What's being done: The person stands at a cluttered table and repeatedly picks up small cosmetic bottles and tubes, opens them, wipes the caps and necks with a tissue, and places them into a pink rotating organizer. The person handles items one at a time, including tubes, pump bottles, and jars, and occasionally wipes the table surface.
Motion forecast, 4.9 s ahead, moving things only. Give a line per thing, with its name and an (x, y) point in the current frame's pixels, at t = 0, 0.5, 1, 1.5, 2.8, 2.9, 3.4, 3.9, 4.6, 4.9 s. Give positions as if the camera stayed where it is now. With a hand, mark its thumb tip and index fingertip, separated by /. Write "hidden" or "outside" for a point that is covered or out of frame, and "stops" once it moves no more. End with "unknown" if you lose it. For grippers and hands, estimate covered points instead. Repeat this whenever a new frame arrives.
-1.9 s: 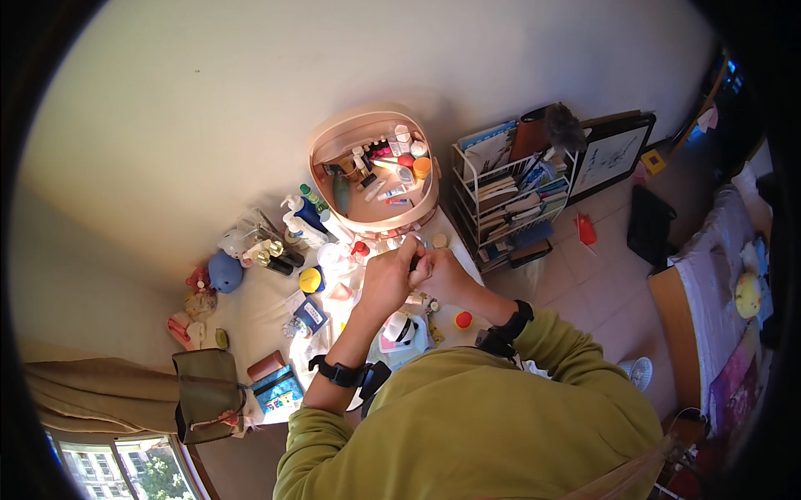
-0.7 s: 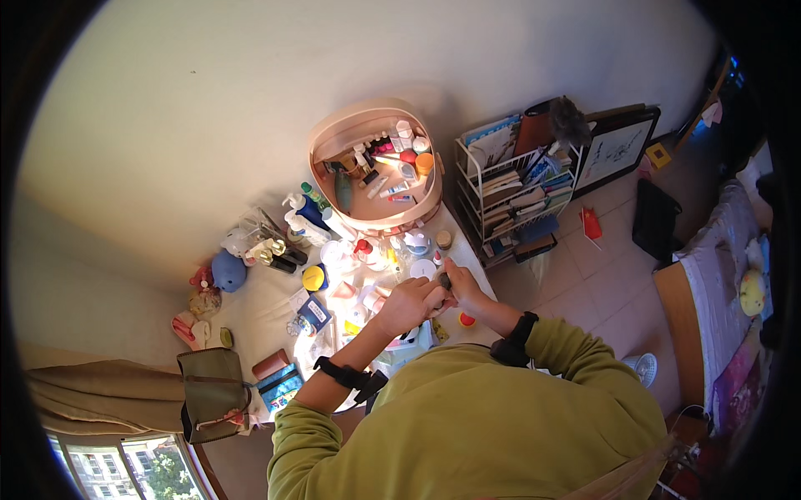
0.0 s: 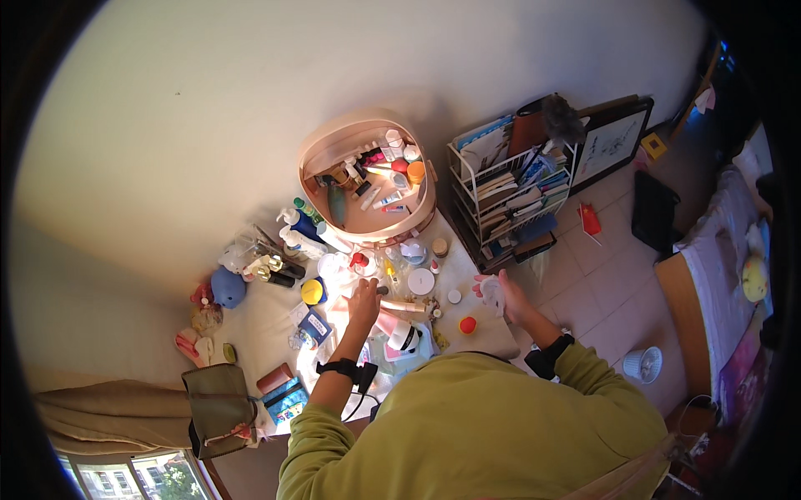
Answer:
crumpled white wipe: (491, 291) (503, 292) (498, 275) (421, 251) (453, 250) (462, 241) (422, 289) (426, 315) (475, 281) (492, 286)
white tube with barcode: (389, 199) (390, 200) (371, 195) (431, 240) (435, 274) (422, 271) (409, 303) (421, 328) (387, 317) (391, 309)
left hand: (380, 294)/(377, 284) (373, 213)/(371, 206) (362, 216)/(355, 211) (428, 274)/(419, 263) (427, 294)/(440, 297) (421, 290)/(435, 293) (405, 293)/(410, 298) (416, 309)/(416, 309) (381, 306)/(381, 310) (381, 282)/(377, 283)
right hand: (503, 269)/(477, 278) (522, 270)/(493, 271) (521, 255)/(492, 247) (416, 243)/(417, 226) (473, 229)/(435, 227) (478, 225)/(442, 220) (421, 278)/(422, 286) (422, 318)/(414, 319) (478, 268)/(466, 269) (499, 270)/(478, 272)

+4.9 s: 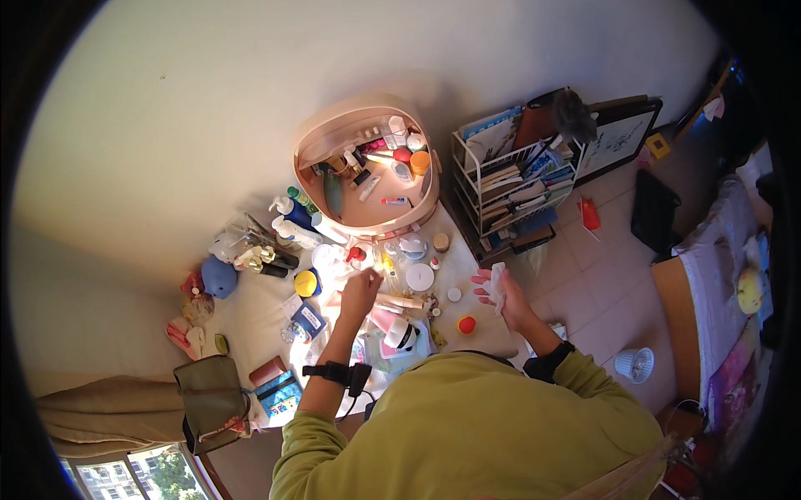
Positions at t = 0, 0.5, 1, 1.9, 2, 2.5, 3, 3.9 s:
crumpled white wipe: (494, 286) (505, 291) (474, 246) (435, 265) (431, 267) (443, 280) (436, 280) (456, 253)
white tube with blue label: (369, 189) (365, 189) (404, 216) (437, 299) (435, 302) (429, 305) (434, 311) (430, 280)
left hand: (379, 277)/(374, 277) (367, 198)/(356, 191) (398, 244)/(399, 241) (437, 312)/(437, 313) (430, 315)/(431, 313) (423, 316)/(429, 314) (427, 321)/(430, 323) (416, 298)/(417, 295)
right hand: (502, 271)/(480, 271) (512, 278)/(490, 273) (490, 235)/(470, 225) (442, 254)/(428, 269) (442, 262)/(435, 273) (433, 269)/(416, 273) (436, 286)/(450, 285) (463, 242)/(448, 265)

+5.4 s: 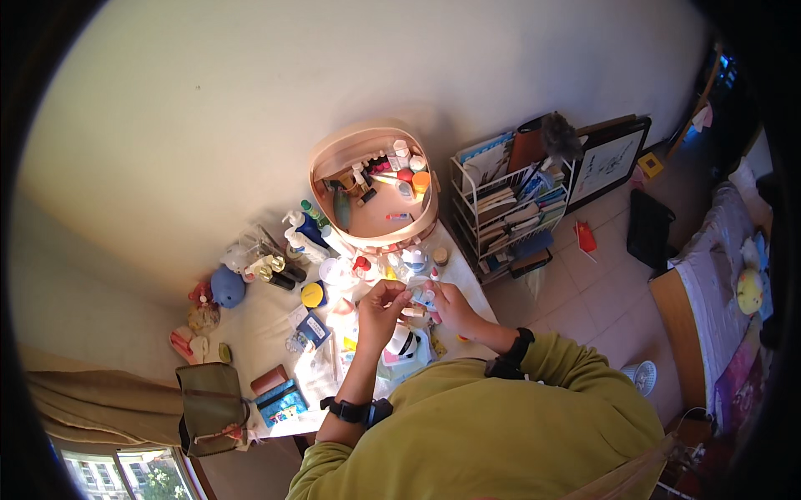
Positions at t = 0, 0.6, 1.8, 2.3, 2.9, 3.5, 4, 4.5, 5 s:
crumpled white wipe: (425, 295) (462, 276) (488, 287) (429, 250) (448, 255) (446, 268) (456, 272) (431, 300) (472, 285)
white tube with blue label: (418, 297) (387, 313) (395, 313) hidden hidden hidden hidden hidden hidden
small pink and blue tube: (398, 216) (398, 216) (392, 205) (427, 239) (427, 283) (435, 285) (431, 275) (418, 290) (394, 318)
left hand: (409, 294)/(405, 290) (372, 307)/(375, 299) (381, 219)/(379, 216) (430, 265)/(419, 258) (430, 289)/(422, 286) (435, 292)/(432, 291) (427, 284)/(429, 284) (419, 296)/(417, 292) (384, 314)/(384, 310)
right hand: (427, 284)/(425, 303) (465, 266)/(451, 267) (496, 282)/(481, 280) (425, 255)/(417, 241) (440, 256)/(429, 252) (442, 263)/(432, 257) (446, 266)/(432, 257) (430, 305)/(414, 285) (464, 283)/(457, 280)

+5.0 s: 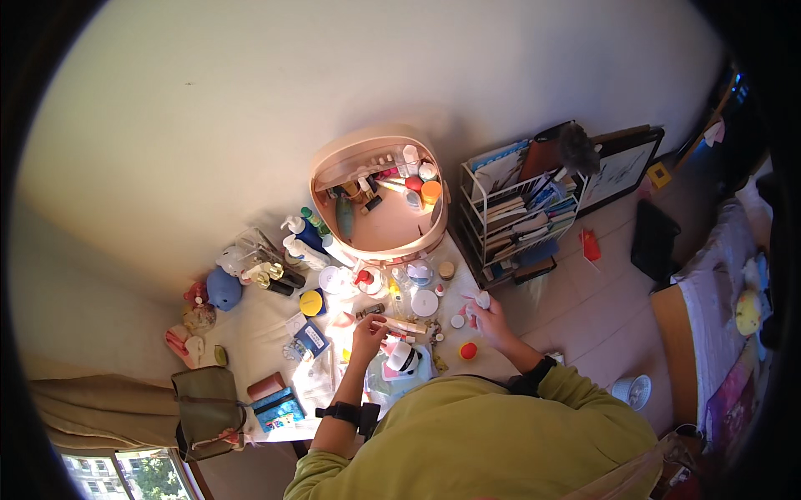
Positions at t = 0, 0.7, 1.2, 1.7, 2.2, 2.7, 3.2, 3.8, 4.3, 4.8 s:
crumpled white wipe: (478, 304) (495, 304) (502, 304) (503, 310) (456, 267) (382, 239) (385, 246) (371, 233) (386, 249) (372, 223)
left hand: (386, 327)/(385, 323) (416, 235)/(421, 232) (427, 274)/(430, 269) (449, 307)/(451, 299) (417, 345)/(420, 334) (381, 367)/(383, 355) (380, 363)/(382, 351) (382, 361)/(384, 350) (383, 364)/(385, 353) (382, 372)/(385, 360)
right hand: (471, 302)/(463, 297) (491, 304)/(484, 303) (499, 304)/(490, 305) (499, 309)/(493, 306) (459, 276)/(452, 250) (385, 247)/(380, 235) (386, 245)/(384, 247) (380, 223)/(379, 218) (386, 247)/(384, 245) (377, 225)/(371, 221)

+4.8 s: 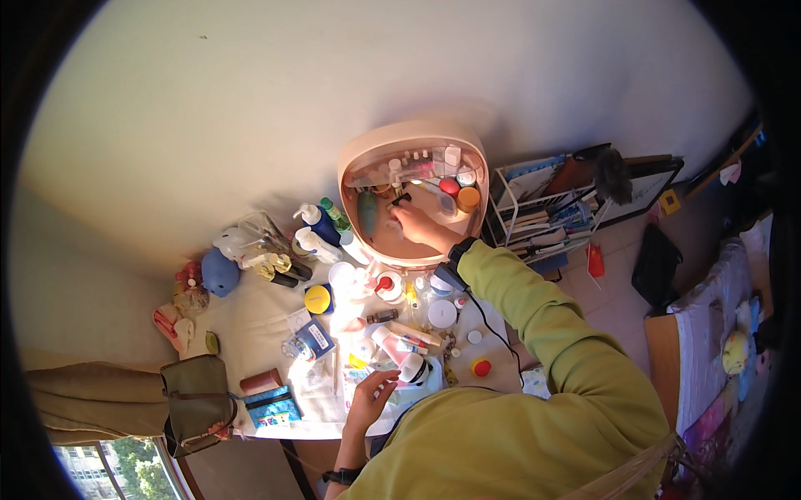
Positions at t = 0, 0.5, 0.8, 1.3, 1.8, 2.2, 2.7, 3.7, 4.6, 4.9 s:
crumpled white wipe: (394, 220) (418, 245) (429, 232) (438, 249) (405, 253) (397, 236) (425, 231) hidden (418, 236) (396, 227)
teal bottle: (367, 214) (367, 214) (367, 214) (367, 214) (367, 214) (367, 214) (376, 213) (393, 212) (359, 354) (354, 378)
left hand: (394, 385)/(398, 373) (394, 386)/(398, 374) (395, 386)/(399, 374) (405, 384)/(411, 372) (397, 389)/(401, 377) (388, 321)/(391, 311) (376, 213)/(370, 202) (387, 218)/(393, 206) (367, 368)/(345, 343) (364, 392)/(342, 371)
right hand: (400, 222)/(393, 218) (416, 244)/(417, 236) (432, 218)/(424, 209) (441, 230)/(439, 214) (405, 247)/(401, 246) (387, 244)/(382, 229) (402, 252)/(410, 231) (383, 268)/(387, 256) (386, 250)/(410, 221) (378, 232)/(380, 226)

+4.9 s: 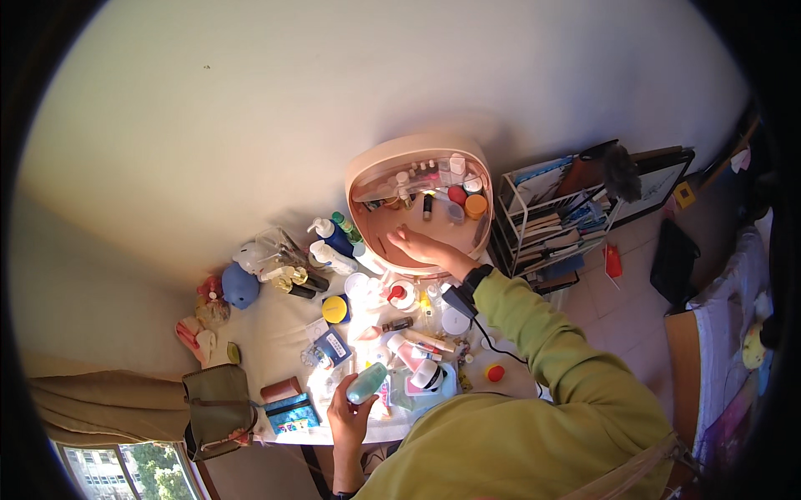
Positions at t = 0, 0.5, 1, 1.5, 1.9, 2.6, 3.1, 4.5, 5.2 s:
crumpled white wipe: (403, 237) (388, 247) (392, 251) (396, 255) (412, 258) (408, 253) stops
teal bottle: (367, 384) (367, 382) (367, 392) (372, 392) (372, 397) (356, 404) (355, 401) (364, 418) (375, 404)
pink and yellow wipes pack: (380, 397) (380, 397) (380, 397) (380, 397) (380, 397) (380, 397) (380, 397) (352, 396) (334, 391)
left hand: (377, 398)/(355, 377) (378, 395)/(354, 376) (377, 406)/(354, 388) (383, 405)/(358, 385) (383, 409)/(359, 390) (359, 405)/(342, 396) (358, 402)/(344, 394) (374, 421)/(362, 403) (385, 415)/(378, 394)
right hand: (390, 243)/(392, 236) (387, 266)/(385, 246) (371, 225)/(373, 227) (399, 265)/(397, 260) (411, 264)/(402, 257) (412, 242)/(408, 231) (448, 380)/(438, 373) (377, 377)/(378, 373) (371, 359)/(373, 357)

